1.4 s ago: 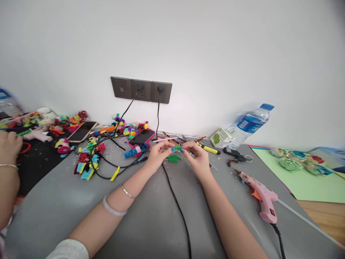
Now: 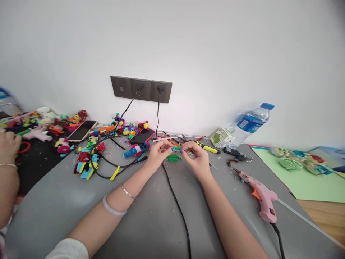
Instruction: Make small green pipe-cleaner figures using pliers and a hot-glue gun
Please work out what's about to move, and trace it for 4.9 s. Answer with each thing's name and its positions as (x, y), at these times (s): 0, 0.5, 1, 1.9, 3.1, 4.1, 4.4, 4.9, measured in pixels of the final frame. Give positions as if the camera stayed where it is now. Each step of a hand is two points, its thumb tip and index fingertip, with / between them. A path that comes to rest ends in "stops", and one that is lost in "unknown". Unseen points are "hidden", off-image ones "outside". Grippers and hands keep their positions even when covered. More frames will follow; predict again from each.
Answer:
green pipe-cleaner figure: (177, 149) (177, 148) (177, 148) (177, 148) (175, 148) (172, 144) (167, 139) (167, 140)
pink hot-glue gun: (262, 194) (262, 194) (262, 194) (262, 194) (262, 194) (256, 190) (251, 178) (227, 164)
left hand: (176, 148)/(172, 148) (175, 149)/(172, 148) (174, 149)/(172, 148) (176, 151)/(174, 147) (175, 152)/(174, 148) (172, 146)/(171, 143) (169, 141)/(168, 141) (171, 143)/(169, 143)
right hand: (183, 150)/(183, 151) (182, 150)/(182, 149) (182, 149)/(181, 145) (182, 150)/(181, 146) (184, 149)/(184, 142) (247, 197)/(261, 215) (248, 186)/(244, 190) (218, 169)/(213, 173)

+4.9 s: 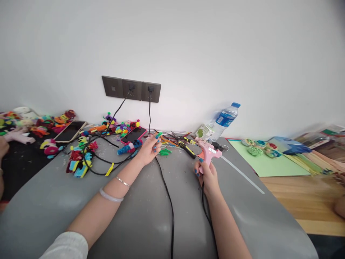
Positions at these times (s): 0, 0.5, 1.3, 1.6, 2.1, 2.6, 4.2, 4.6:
green pipe-cleaner figure: (158, 135) (167, 144) (169, 147) (169, 147) (169, 147) (168, 146) (163, 141) (163, 141)
pink hot-glue gun: (208, 153) (196, 156) (191, 158) (192, 158) (193, 158) (194, 157) (239, 179) (232, 171)
left hand: (162, 138)/(160, 138) (166, 147)/(167, 145) (166, 150)/(168, 147) (166, 149)/(168, 147) (166, 148)/(167, 146) (166, 148)/(167, 146) (162, 143)/(161, 141) (162, 144)/(161, 141)
right hand: (201, 157)/(198, 162) (191, 164)/(186, 165) (187, 167)/(183, 170) (187, 167)/(185, 172) (187, 166)/(188, 174) (187, 165)/(190, 175) (236, 181)/(237, 185) (223, 165)/(227, 168)

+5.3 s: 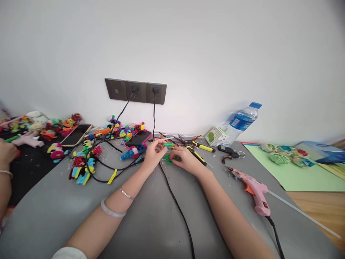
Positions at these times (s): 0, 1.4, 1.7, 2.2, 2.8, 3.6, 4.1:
green pipe-cleaner figure: (169, 145) (175, 151) stops
short green pipe-cleaner piece: (169, 157) (178, 148) (177, 149) (177, 150) (176, 151) hidden hidden
left hand: (168, 148)/(167, 145) (174, 155)/(174, 152) stops
right hand: (173, 159)/(172, 161) (179, 148)/(179, 150) (178, 150)/(179, 152) (178, 150)/(179, 152) (177, 151)/(178, 154) stops

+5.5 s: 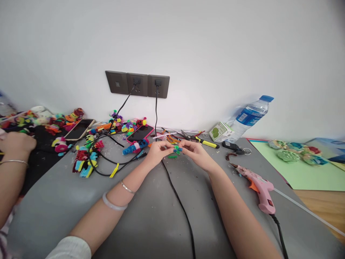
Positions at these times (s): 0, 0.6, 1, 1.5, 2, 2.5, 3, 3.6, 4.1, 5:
green pipe-cleaner figure: (177, 149) (177, 149) (177, 149) (177, 149) (177, 150) (178, 150) (178, 149) (178, 148) (177, 147) (197, 134)
left hand: (176, 150)/(174, 150) (176, 150)/(174, 150) (177, 150)/(175, 150) (176, 150)/(175, 150) (177, 150)/(175, 151) (177, 151)/(175, 151) (177, 150)/(175, 150) (176, 149)/(177, 148) (174, 146)/(176, 139) (185, 171)/(188, 156)
right hand: (179, 148)/(179, 151) (178, 148)/(179, 151) (178, 148)/(179, 151) (179, 148)/(180, 151) (179, 148)/(181, 152) (179, 149)/(181, 152) (178, 148)/(180, 148) (179, 148)/(183, 146) (180, 147)/(182, 142) (197, 134)/(201, 129)

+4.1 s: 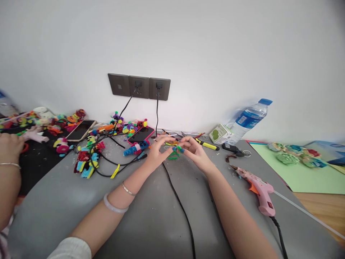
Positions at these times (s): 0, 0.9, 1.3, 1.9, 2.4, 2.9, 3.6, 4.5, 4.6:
green pipe-cleaner figure: (178, 148) (197, 136) (189, 140) (185, 142) (176, 148) stops
left hand: (174, 147)/(177, 141) (185, 173)/(188, 158) (185, 173)/(187, 160) (178, 159)/(182, 156) (174, 148)/(175, 143) (174, 148)/(175, 145) (174, 147)/(173, 144) (173, 149)/(174, 147) (173, 149)/(174, 147)
right hand: (181, 148)/(182, 144) (197, 136)/(201, 131) (189, 139)/(191, 133) (185, 142)/(187, 134) (177, 148)/(179, 139) (178, 150)/(179, 138) (181, 147)/(180, 145) stops

